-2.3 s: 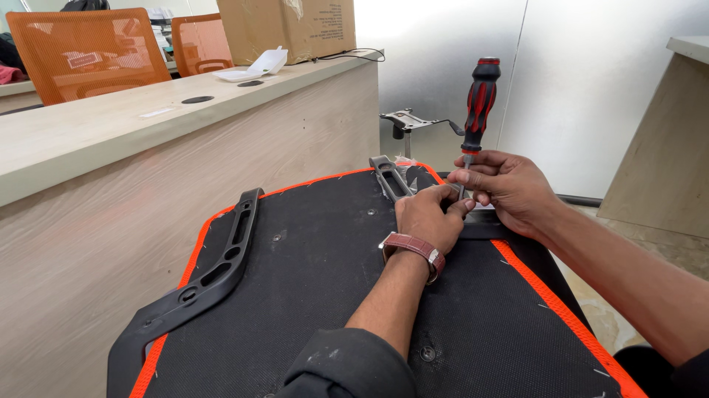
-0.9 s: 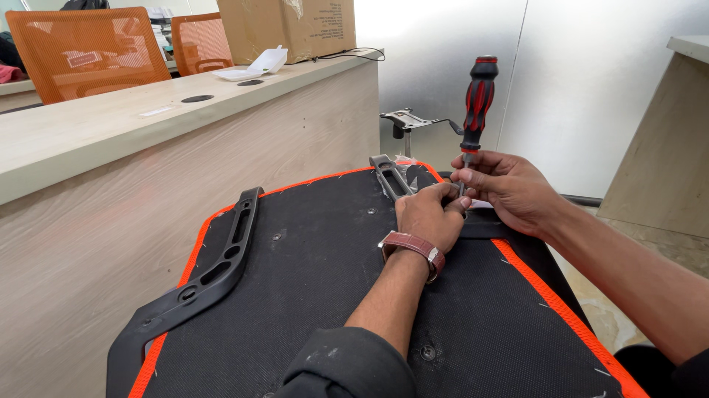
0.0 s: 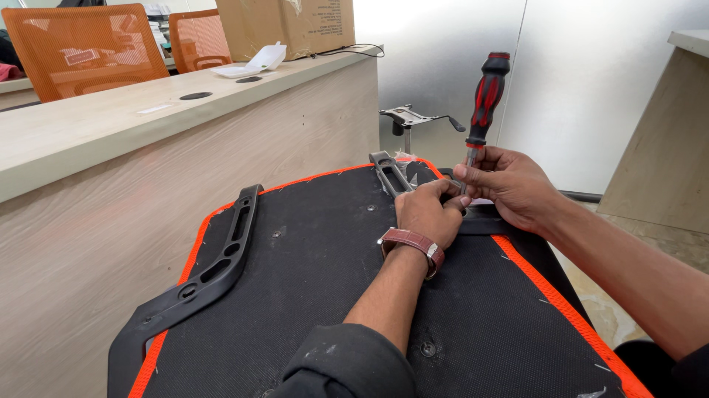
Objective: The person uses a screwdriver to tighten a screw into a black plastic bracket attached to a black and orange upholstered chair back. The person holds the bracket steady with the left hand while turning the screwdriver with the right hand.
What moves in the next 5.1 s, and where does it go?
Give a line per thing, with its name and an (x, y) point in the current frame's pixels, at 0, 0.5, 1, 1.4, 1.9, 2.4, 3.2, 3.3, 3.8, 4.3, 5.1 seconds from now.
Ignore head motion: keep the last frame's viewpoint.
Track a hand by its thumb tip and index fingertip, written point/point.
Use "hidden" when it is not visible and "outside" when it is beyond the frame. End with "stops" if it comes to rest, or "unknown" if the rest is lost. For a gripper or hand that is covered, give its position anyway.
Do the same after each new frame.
red and black screwdriver: (482, 119) (474, 118) (481, 118) (481, 119) (475, 118) (468, 118) (483, 120) (481, 120) (471, 119) (465, 119) (489, 120)

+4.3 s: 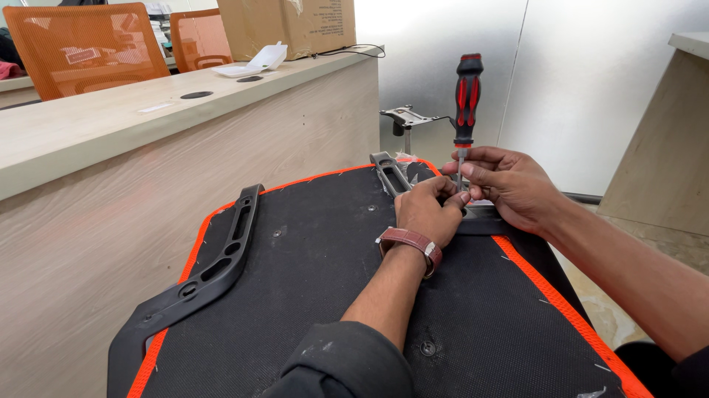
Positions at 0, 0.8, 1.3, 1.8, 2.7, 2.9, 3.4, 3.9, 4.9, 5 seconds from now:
red and black screwdriver: (465, 119) (489, 120) (484, 120) (471, 119) (478, 119) (482, 120) (473, 119) (460, 120) (472, 118) (476, 118)

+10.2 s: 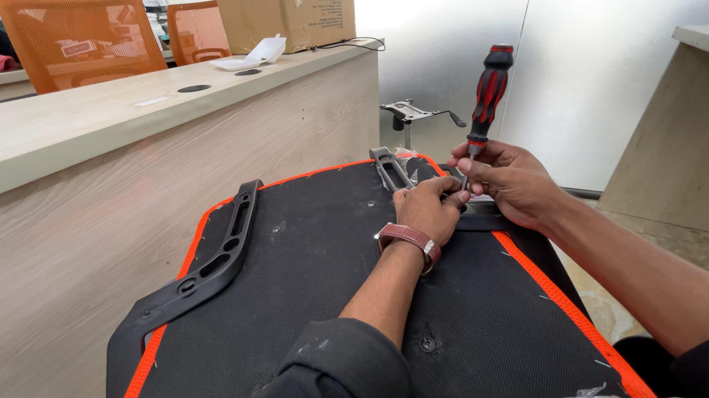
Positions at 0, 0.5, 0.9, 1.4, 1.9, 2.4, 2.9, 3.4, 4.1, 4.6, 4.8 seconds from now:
red and black screwdriver: (484, 113) (479, 112) (476, 111) (478, 113) (477, 114) (474, 113) (471, 112) (469, 113) (464, 112) (479, 113) (472, 113)
left hand: (467, 193)/(464, 195) (464, 193)/(463, 197) (469, 192)/(460, 191) (465, 193)/(461, 193) (465, 195)/(457, 197) (463, 189)/(458, 189) (463, 188)/(457, 188) stops

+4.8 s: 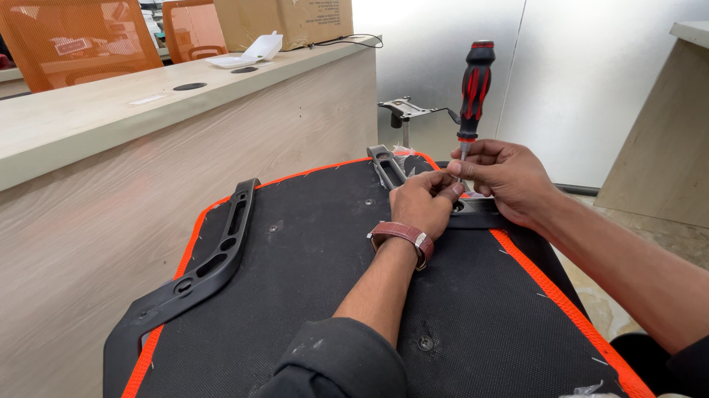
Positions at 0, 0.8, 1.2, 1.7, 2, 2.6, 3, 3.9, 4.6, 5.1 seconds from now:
red and black screwdriver: (472, 111) (465, 109) (473, 109) (457, 111) (477, 111) (473, 111) (474, 111) (469, 111) (471, 111) (464, 112)

